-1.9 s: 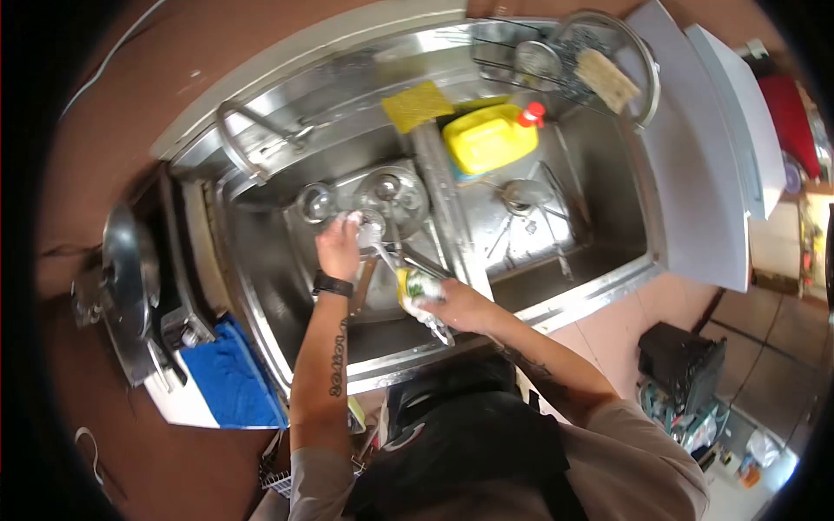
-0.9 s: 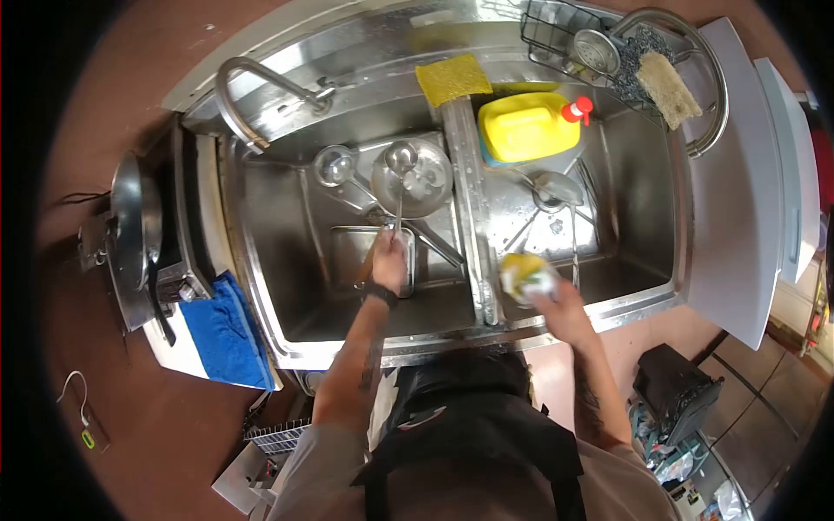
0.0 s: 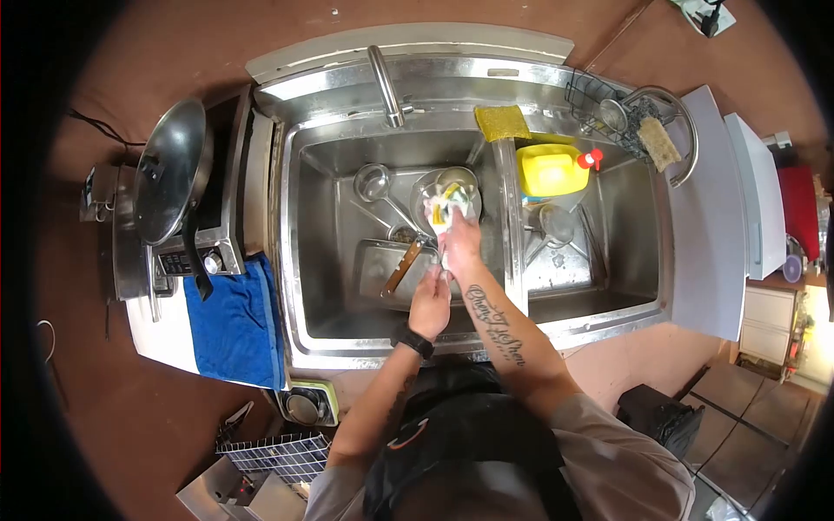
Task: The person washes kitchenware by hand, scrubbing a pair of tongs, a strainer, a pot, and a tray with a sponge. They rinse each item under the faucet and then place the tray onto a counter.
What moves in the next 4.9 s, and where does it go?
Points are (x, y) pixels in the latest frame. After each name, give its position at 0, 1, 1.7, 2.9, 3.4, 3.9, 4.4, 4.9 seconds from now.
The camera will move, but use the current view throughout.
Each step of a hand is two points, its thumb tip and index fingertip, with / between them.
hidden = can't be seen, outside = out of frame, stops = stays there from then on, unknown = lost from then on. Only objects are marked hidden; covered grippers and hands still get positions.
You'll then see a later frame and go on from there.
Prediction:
yellow-green soapy sponge: (447, 207) (464, 161) (469, 270) (608, 276) (456, 198) (414, 244) (407, 244) (422, 188)
steel saucepan with wooden handle: (447, 197) (447, 197) (447, 197) (445, 200) (434, 203) (411, 213) (407, 211) (403, 214)
small steel ladle: (443, 245) (434, 211) (434, 216) (578, 262) hidden hidden hidden hidden
left hand: (442, 272)/(446, 273) (422, 260)/(423, 268) (401, 156)/(412, 168) (432, 271)/(428, 272) (436, 286)/(433, 280) (401, 322)/(399, 308) (404, 316)/(400, 304) (394, 323)/(390, 313)
right hand: (446, 206)/(441, 202) (465, 160)/(448, 165) (466, 278)/(462, 278) (604, 284)/(607, 286) (459, 205)/(458, 187) (421, 256)/(416, 245) (400, 244)/(405, 246) (438, 208)/(428, 197)

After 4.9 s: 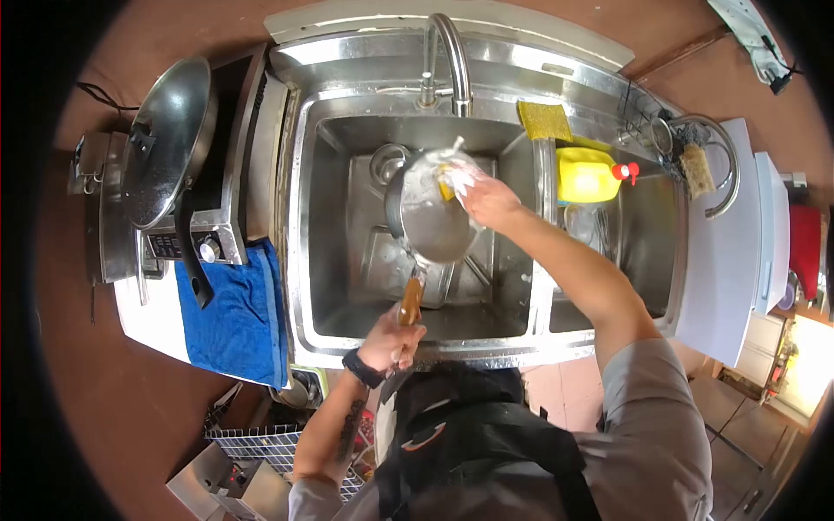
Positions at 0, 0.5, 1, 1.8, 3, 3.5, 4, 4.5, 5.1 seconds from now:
yellow-green soapy sponge: (453, 180) (434, 213) (476, 190) (457, 173) (460, 237) (442, 240) (452, 169) (414, 201) (437, 224)
steel saucepan with wooden handle: (435, 208) (453, 196) (453, 194) (473, 221) (456, 192) (440, 191) (438, 209) (451, 213) (435, 198)
left hand: (422, 333)/(417, 320) (450, 321)/(442, 314) (431, 332)/(423, 321) (443, 351)/(437, 339) (463, 331)/(456, 316) (455, 320)/(448, 309) (434, 355)/(431, 340) (445, 352)/(438, 339) (457, 334)/(447, 322)
right hand: (469, 203)/(459, 190) (425, 212)/(425, 217) (462, 205)/(464, 204) (465, 197)/(464, 192) (466, 241)/(461, 235) (443, 252)/(439, 231) (449, 189)/(448, 172) (417, 208)/(415, 201) (429, 228)/(431, 225)

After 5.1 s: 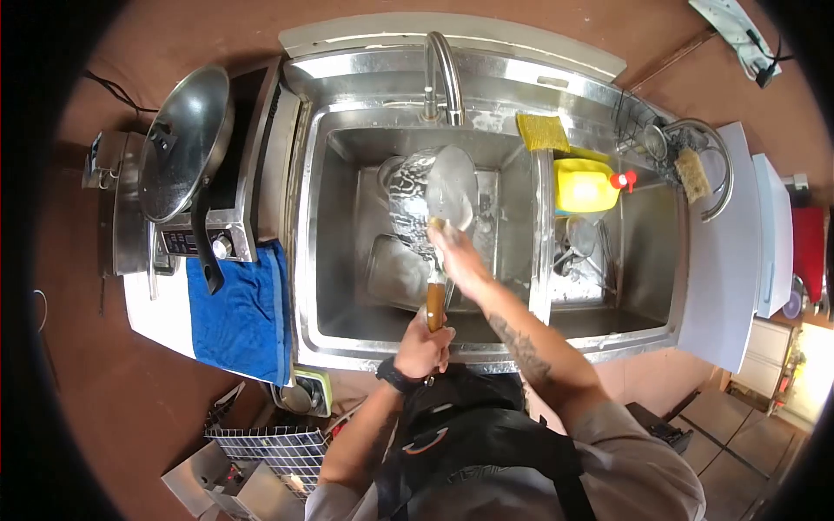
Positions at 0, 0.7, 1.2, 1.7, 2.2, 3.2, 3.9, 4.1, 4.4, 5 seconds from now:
yellow-green soapy sponge: (437, 228) (428, 250) (462, 184) (462, 235) (436, 214) (491, 200) (488, 177) (441, 186) (440, 252) (479, 242)
steel saucepan with wooden handle: (433, 202) (464, 216) (459, 235) (435, 169) (456, 176) (464, 265) (455, 223) (451, 226) (440, 207) (455, 207)
left hand: (453, 333)/(444, 322) (447, 339)/(436, 323) (427, 353)/(419, 332) (425, 295)/(406, 280) (454, 299)/(449, 284) (418, 320)/(410, 297) (451, 311)/(449, 301) (448, 312)/(442, 304) (449, 293)/(445, 290) (486, 272)/(480, 270)
right hand: (428, 231)/(431, 229) (423, 267)/(429, 251) (453, 203)/(453, 201) (487, 201)/(460, 196) (433, 227)/(424, 208) (501, 210)/(486, 215) (488, 201)/(481, 173) (457, 217)/(455, 177) (448, 273)/(442, 237) (475, 243)/(486, 231)

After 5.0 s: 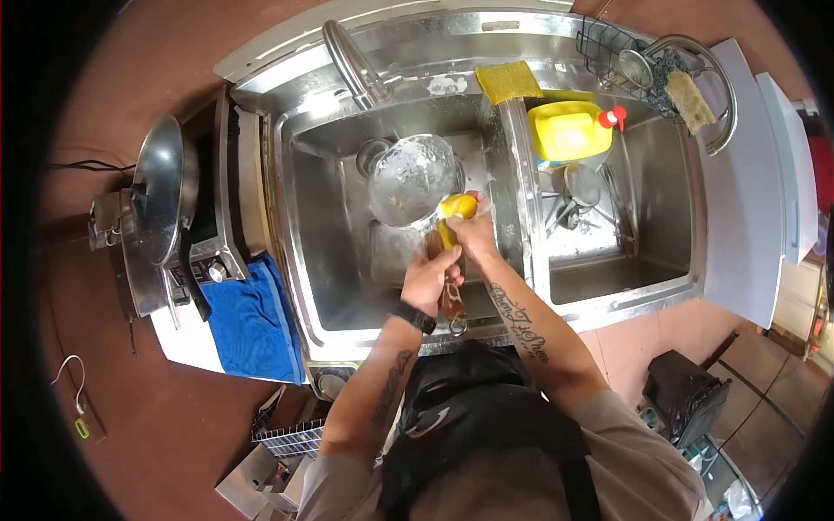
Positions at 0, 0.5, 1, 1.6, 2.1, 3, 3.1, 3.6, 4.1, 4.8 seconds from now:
yellow-green soapy sponge: (455, 214) (450, 241) (450, 256) (477, 279) (657, 283) (654, 257) (659, 247) (442, 279) (387, 267) (443, 145)
steel saucepan with wooden handle: (416, 185) (446, 177) (433, 169) (402, 172) (553, 201) (587, 237) (585, 236) (566, 216) stops
large long-handled steel ladle: (373, 159) (373, 159) (373, 159) (373, 159) (373, 159) (427, 202) (427, 200) (399, 220) (354, 242) (370, 248)
left hand: (457, 248)/(453, 246) (472, 284)/(464, 270) (431, 238)/(446, 236) (451, 210)/(452, 221) (530, 311)/(540, 297) (420, 189)/(416, 190) (427, 185)/(428, 187) (444, 286)/(450, 291) (396, 296)/(398, 309) (353, 355)/(350, 337)
right hand: (450, 216)/(462, 200) (450, 236)/(442, 239) (438, 273)/(436, 264) (467, 296)/(465, 292) (647, 280)/(655, 259) (661, 260)/(658, 246) (658, 255)/(658, 240) (437, 274)/(435, 279) (379, 252)/(380, 254) (440, 155)/(438, 142)

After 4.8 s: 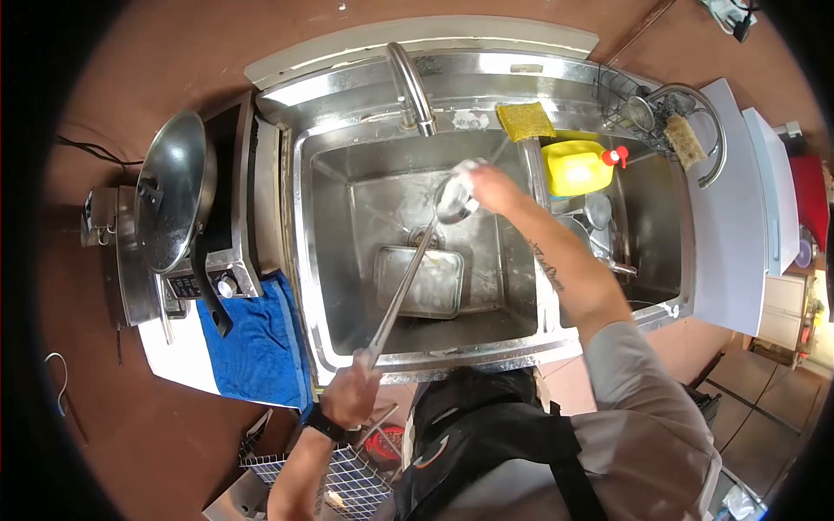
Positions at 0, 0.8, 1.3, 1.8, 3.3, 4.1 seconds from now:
yellow-green soapy sponge: (467, 177) (490, 200) (493, 171) (444, 165) (602, 313) (598, 242)
large long-handled steel ladle: (413, 270) (447, 279) (424, 245) (430, 249) (546, 252) (615, 262)
left hand: (383, 377)/(380, 358) (383, 383)/(373, 361) (411, 380)/(406, 371) (428, 377)/(424, 383) (462, 312)/(461, 295) (390, 289)/(383, 279)
right hand: (464, 187)/(461, 174) (483, 211)/(481, 208) (504, 151)/(480, 160) (446, 163)/(440, 158) (600, 320)/(598, 302) (604, 247)/(597, 232)

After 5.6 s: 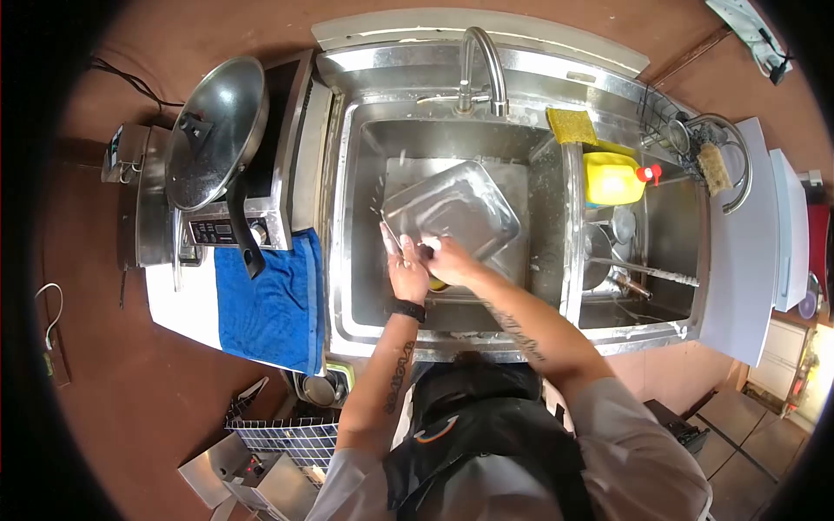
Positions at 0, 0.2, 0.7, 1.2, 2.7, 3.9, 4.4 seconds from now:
yellow-green soapy sponge: (434, 271) (464, 226) (467, 255) (448, 201) (480, 212) (515, 168) (503, 204)
rectangular steel tray: (452, 224) (450, 225) (451, 225) (462, 231) (496, 238) (469, 239) (471, 258)
left hand: (407, 239)/(384, 225) (408, 240)/(378, 223) (406, 238)/(377, 216) (418, 240)/(388, 221) (456, 228)/(470, 248) (425, 245)/(441, 260) (465, 247)/(455, 266)
right hand: (426, 262)/(422, 247) (462, 234)/(461, 219) (477, 256)/(469, 250) (450, 213)/(450, 191) (480, 235)/(475, 206) (520, 174)/(509, 179) (503, 199)/(500, 172)

